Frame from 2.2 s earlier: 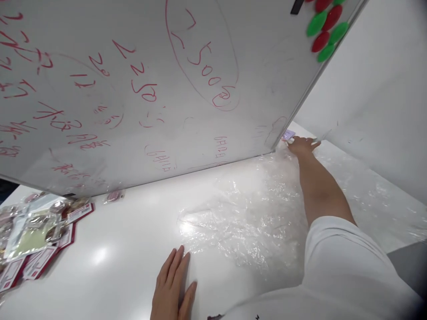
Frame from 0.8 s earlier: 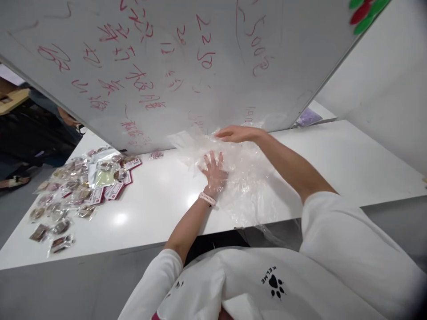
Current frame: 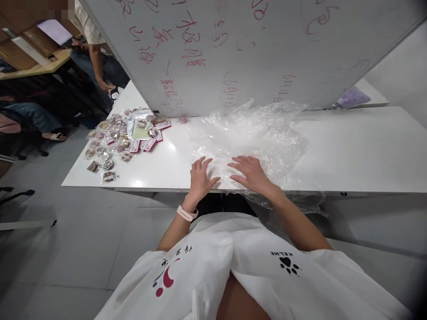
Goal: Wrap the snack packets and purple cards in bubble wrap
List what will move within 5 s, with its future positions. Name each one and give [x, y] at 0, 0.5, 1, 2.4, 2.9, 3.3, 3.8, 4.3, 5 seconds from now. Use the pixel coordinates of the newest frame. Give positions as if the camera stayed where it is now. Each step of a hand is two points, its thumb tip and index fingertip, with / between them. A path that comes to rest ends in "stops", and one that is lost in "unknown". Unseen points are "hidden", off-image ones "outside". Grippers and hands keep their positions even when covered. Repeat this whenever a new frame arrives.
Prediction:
red and white snack packet: [149, 144] [149, 144] [149, 144] [149, 144] [149, 144] [149, 144] [149, 144] [151, 143] [164, 135]
clear bubble wrap sheet: [230, 151] [240, 134] [230, 126] [194, 145] [208, 156] [211, 158] [206, 161] stops
pile of clear bubble wrap sheets: [257, 142] [265, 142] [274, 127] [259, 140] [255, 141] stops
left hand: [214, 176]/[212, 164] [219, 125]/[217, 130] [135, 115]/[132, 117] [132, 154]/[129, 157] [177, 178]/[176, 176] [205, 136]/[202, 140] [188, 136]/[184, 131] [154, 147]/[149, 141] [168, 143]/[161, 130]
right hand: [232, 175]/[228, 166] [212, 184]/[205, 175] [254, 160]/[250, 161] [276, 142]/[275, 134] [231, 144]/[248, 120] [227, 143]/[235, 126] [299, 168]/[323, 154] [222, 163]/[219, 156] [224, 162]/[220, 154]

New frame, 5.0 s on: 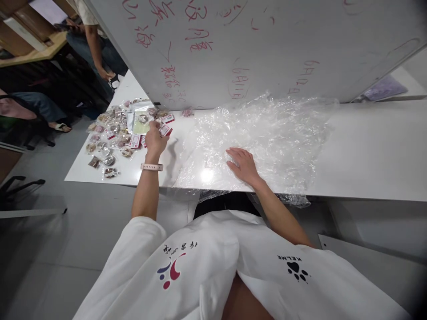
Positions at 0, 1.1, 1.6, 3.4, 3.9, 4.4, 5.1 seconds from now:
red and white snack packet: [165, 131] [217, 172] [220, 174] hidden [216, 187] [214, 186] [211, 175]
clear bubble wrap sheet: [210, 162] [211, 174] [222, 169] [223, 181] [218, 165] [209, 163] [208, 162]
left hand: [170, 139]/[162, 125] [190, 183]/[195, 194] [224, 180]/[221, 161] [205, 169]/[203, 169] [223, 165]/[218, 167] [194, 157]/[193, 148] [209, 178]/[195, 167]
right hand: [229, 161]/[225, 152] [218, 174]/[212, 166] [234, 177]/[229, 164] unknown

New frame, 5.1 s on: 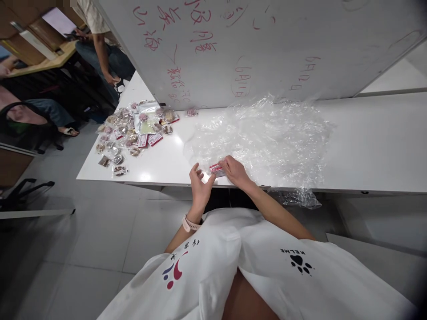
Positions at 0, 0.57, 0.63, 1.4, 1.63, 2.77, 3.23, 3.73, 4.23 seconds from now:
red and white snack packet: [218, 169] [218, 165] [220, 167] [214, 160] [216, 179] [252, 174] [268, 186] outside [375, 96]
clear bubble wrap sheet: [213, 158] [218, 157] [219, 159] [225, 175] [219, 179] [255, 175] [271, 186] outside [377, 95]
left hand: [215, 173]/[202, 163] [221, 169]/[216, 159] [220, 170]/[216, 161] [209, 157]/[205, 155] [224, 173]/[221, 166] [255, 175]/[242, 166] [269, 178]/[271, 172] [219, 165]/[218, 157] [213, 156]/[207, 151]
right hand: [219, 160]/[225, 167] [224, 157]/[224, 166] [228, 155]/[227, 163] [220, 197]/[212, 199] [234, 174]/[232, 180] [260, 193]/[257, 192] [280, 189]/[270, 180] [399, 68]/[369, 81] [353, 118]/[369, 104]

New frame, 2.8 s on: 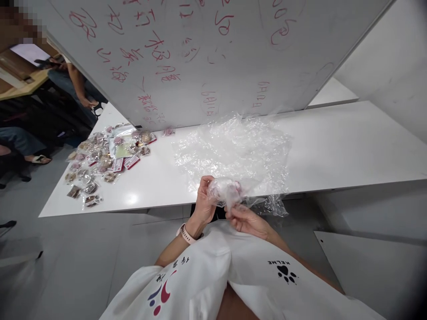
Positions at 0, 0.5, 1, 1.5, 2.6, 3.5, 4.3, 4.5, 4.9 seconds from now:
red and white snack packet: [225, 190] [241, 200] [344, 93] [317, 110] stops
red and white snack packet: [118, 164] [118, 164] [118, 164] [118, 164] [118, 164] hidden [201, 168] [201, 168] [204, 164]
clear bubble wrap sheet: [225, 192] [241, 201] [344, 93] [318, 109] stops
pile of clear bubble wrap sheets: [237, 156] [237, 156] [237, 156] [237, 156] [263, 159] [268, 158] stops
left hand: [223, 194]/[214, 184] [239, 193]/[240, 187] [197, 183]/[195, 175] [189, 175]/[184, 170] [142, 169]/[142, 164] unknown
right hand: [232, 209]/[232, 207] [249, 203]/[242, 194] [325, 90]/[309, 100] [303, 130]/[312, 118] [236, 174]/[227, 161] [219, 171]/[218, 161] [238, 161]/[242, 152] [240, 162]/[239, 155] [239, 161]/[240, 151]

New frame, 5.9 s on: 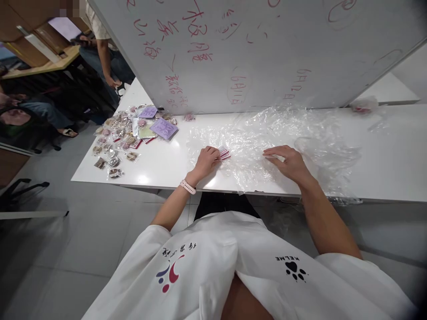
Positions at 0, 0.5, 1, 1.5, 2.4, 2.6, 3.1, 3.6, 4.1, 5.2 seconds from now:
red and white snack packet: [223, 155] [225, 155] [226, 159] [221, 158] [221, 145] [221, 144] [218, 143] [216, 148] [223, 147] [225, 141]
clear bubble wrap sheet: [234, 156] [239, 153] [237, 153] [226, 158] [228, 152] [229, 152] [227, 153] [221, 154] [232, 159] [233, 157]
left hand: [216, 160]/[218, 161] [221, 158]/[222, 152] [220, 155]/[220, 153] [212, 160]/[213, 152] [216, 139]/[217, 142] [217, 138]/[217, 143] [214, 140]/[215, 144] [195, 153]/[194, 153] [220, 147]/[223, 142] [221, 149]/[223, 144]
right hand: [266, 157]/[262, 157] [265, 149]/[264, 150] [266, 145]/[268, 147] [223, 159]/[219, 152] [230, 148]/[230, 152] [231, 145]/[233, 143] [221, 142]/[216, 137] [219, 150]/[213, 142] [224, 153]/[219, 154] [221, 129]/[229, 137]

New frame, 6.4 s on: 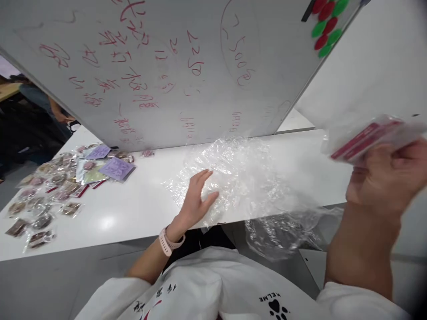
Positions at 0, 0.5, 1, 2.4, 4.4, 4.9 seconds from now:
red and white snack packet: [368, 140] [297, 122] [286, 130] stops
clear bubble wrap sheet: [367, 138] [297, 122] [287, 130] stops
pile of clear bubble wrap sheets: [234, 182] [234, 182] [234, 182] [249, 181] [246, 179] [246, 179]
left hand: [217, 196]/[214, 173] [193, 209]/[191, 191] [194, 209]/[189, 192] [206, 206]/[204, 190] unknown
right hand: [356, 143]/[370, 132] [301, 120]/[298, 118] [324, 126]/[327, 126] [296, 178]/[290, 174] [186, 211]/[186, 200] [186, 211]/[184, 200]

